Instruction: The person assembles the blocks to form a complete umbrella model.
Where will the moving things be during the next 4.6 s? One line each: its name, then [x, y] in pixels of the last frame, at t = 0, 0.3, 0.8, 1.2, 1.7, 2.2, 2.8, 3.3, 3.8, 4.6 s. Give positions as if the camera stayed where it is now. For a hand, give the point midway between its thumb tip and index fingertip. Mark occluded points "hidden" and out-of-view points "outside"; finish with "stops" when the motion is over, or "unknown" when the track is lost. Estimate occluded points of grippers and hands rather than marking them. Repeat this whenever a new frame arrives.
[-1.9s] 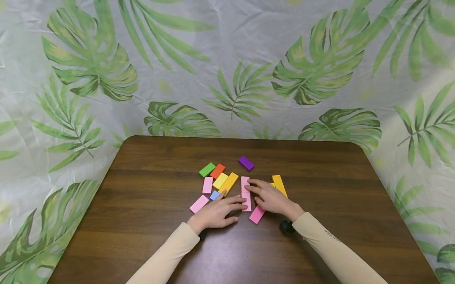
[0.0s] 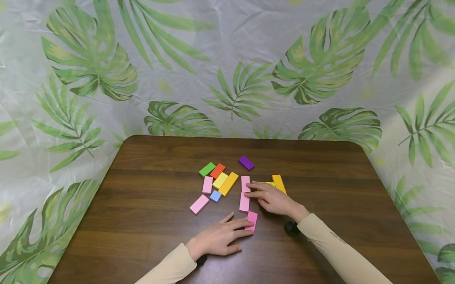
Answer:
left hand: [250, 238] [249, 239] [246, 237] [249, 226] [252, 225] [247, 226] unknown

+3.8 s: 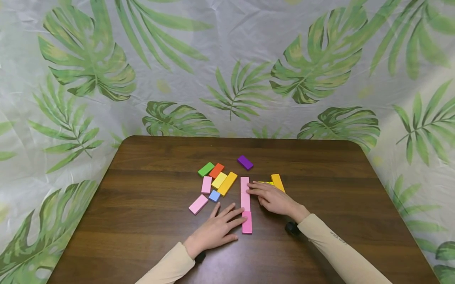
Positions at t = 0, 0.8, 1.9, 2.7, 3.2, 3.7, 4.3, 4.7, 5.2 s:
long orange block: [278, 183] [278, 183] [278, 183] [278, 185] [276, 186] [275, 182] [276, 180] [273, 177] [260, 176]
right hand: [255, 194] [255, 196] [264, 191] [275, 185] [271, 182] [277, 181] [278, 180] [276, 177] [263, 175]

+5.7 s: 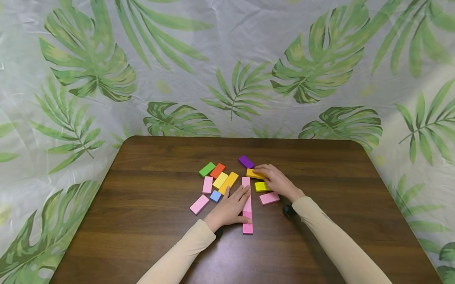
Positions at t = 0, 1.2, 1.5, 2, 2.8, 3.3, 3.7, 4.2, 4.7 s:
green block: [208, 169] [208, 169] [208, 169] [208, 169] [208, 169] [208, 169] [208, 169] [199, 166] [195, 165]
red-orange block: [218, 170] [218, 170] [218, 170] [218, 170] [218, 170] [218, 170] [216, 170] [204, 172] [199, 172]
pale yellow block: [220, 181] [220, 181] [220, 181] [220, 181] [220, 181] [220, 181] [221, 178] [213, 182] [209, 182]
light pink block: [208, 185] [208, 185] [208, 185] [208, 185] [208, 185] [208, 185] [206, 187] [204, 189] [201, 192]

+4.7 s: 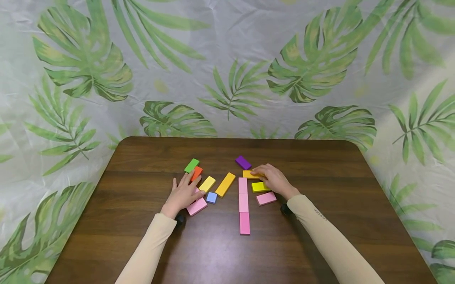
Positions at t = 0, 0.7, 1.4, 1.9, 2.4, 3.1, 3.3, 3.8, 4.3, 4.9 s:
long orange block: [225, 185] [228, 181] [231, 179] [231, 177] [232, 172] [234, 173] stops
left hand: [206, 184] [233, 182] [235, 180] [234, 177] [234, 172] [236, 171] [238, 173] [241, 178] stops

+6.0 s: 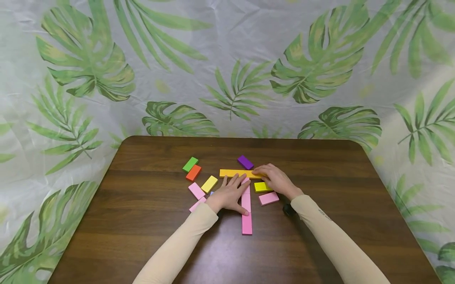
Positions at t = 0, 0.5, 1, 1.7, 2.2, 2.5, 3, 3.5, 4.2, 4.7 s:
bright yellow block: [262, 187] [262, 187] [263, 187] [275, 186] [282, 184] [281, 179] [277, 171] [275, 171] stops
right hand: [260, 175] [263, 174] [266, 187] [276, 185] [282, 184] [282, 179] [278, 172] stops

